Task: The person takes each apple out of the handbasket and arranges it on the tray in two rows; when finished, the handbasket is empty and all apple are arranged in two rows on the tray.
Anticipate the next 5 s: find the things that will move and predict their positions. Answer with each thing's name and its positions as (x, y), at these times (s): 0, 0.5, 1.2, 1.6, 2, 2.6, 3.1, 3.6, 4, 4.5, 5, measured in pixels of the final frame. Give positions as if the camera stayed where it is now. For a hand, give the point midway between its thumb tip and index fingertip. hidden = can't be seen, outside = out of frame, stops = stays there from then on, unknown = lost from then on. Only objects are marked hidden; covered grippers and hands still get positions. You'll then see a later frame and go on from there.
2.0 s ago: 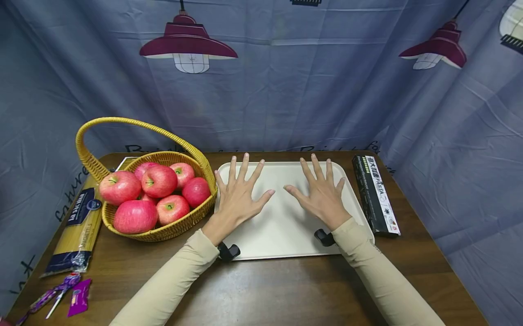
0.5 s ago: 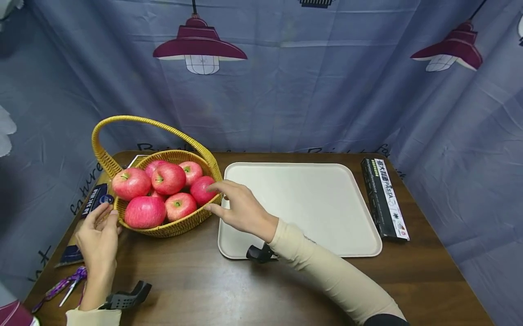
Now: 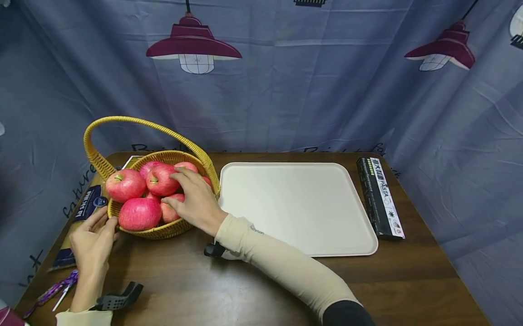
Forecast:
red apple: (163, 180) (160, 181) (160, 180) (163, 179) (162, 179) (168, 186) (184, 193) (206, 201) (240, 188) (248, 174) (244, 173)
right hand: (171, 189) (163, 179) (163, 180) (166, 180) (166, 179) (170, 185) (185, 192) (208, 202) (244, 189) (253, 174) (249, 172)

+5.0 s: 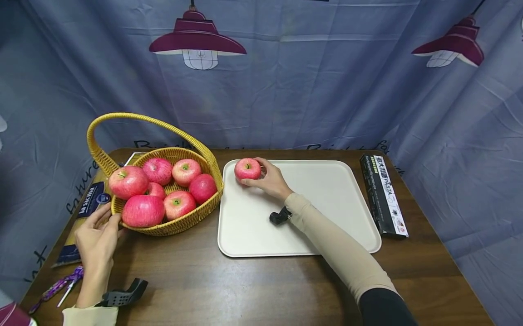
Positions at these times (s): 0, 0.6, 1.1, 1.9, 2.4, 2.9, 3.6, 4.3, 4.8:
red apple: (143, 210) (143, 210) (143, 210) (143, 210) (143, 210) (143, 210) (144, 209) (165, 187) (166, 182)
right hand: (252, 170) (251, 169) (251, 169) (244, 173) (185, 211) (146, 216) (146, 209) (170, 173) (167, 181)

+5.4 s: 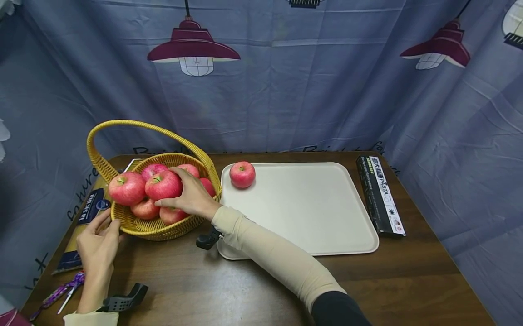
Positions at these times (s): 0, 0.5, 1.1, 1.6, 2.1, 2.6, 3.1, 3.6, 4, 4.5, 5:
red apple: (163, 187) (164, 186) (168, 188) (173, 190) (185, 203) (220, 203) (263, 181) (280, 171) (276, 174) stops
right hand: (165, 185) (165, 184) (170, 188) (176, 190) (191, 202) (227, 204) (270, 181) (286, 170) (282, 172) stops

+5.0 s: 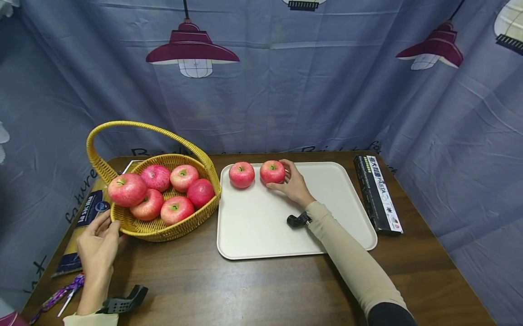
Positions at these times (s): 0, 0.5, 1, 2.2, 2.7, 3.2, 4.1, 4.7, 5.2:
right hand: (278, 172) (278, 172) (279, 172) (201, 205) (159, 186) (140, 185) (130, 187) (133, 188) (136, 191)

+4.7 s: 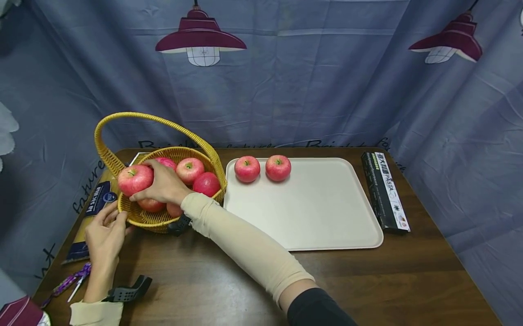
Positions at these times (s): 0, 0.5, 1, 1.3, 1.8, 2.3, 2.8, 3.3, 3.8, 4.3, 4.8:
red apple: (136, 180) (139, 182) (156, 189) (177, 197) (226, 201) (289, 171) (314, 164) (309, 167) stops
right hand: (140, 180) (143, 183) (159, 188) (180, 197) (232, 203) (294, 171) (320, 164) (315, 166) (316, 166) (324, 155) (276, 180)

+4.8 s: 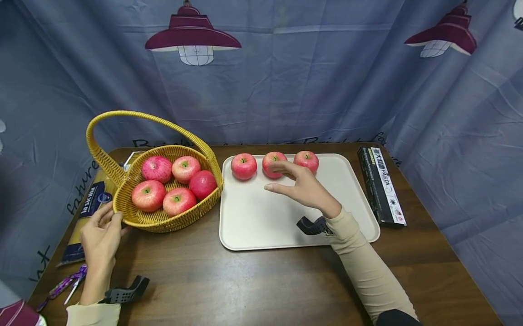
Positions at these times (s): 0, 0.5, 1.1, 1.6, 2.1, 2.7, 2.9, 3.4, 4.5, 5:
red apple: (179, 202) (179, 202) (179, 202) (178, 202) (176, 202) (175, 201) (174, 200) (168, 189) (283, 187) (338, 175)
right hand: (273, 178) (226, 196) (182, 193) (179, 198) (177, 200) (178, 200) (178, 199) (171, 189) (286, 187) (341, 172)

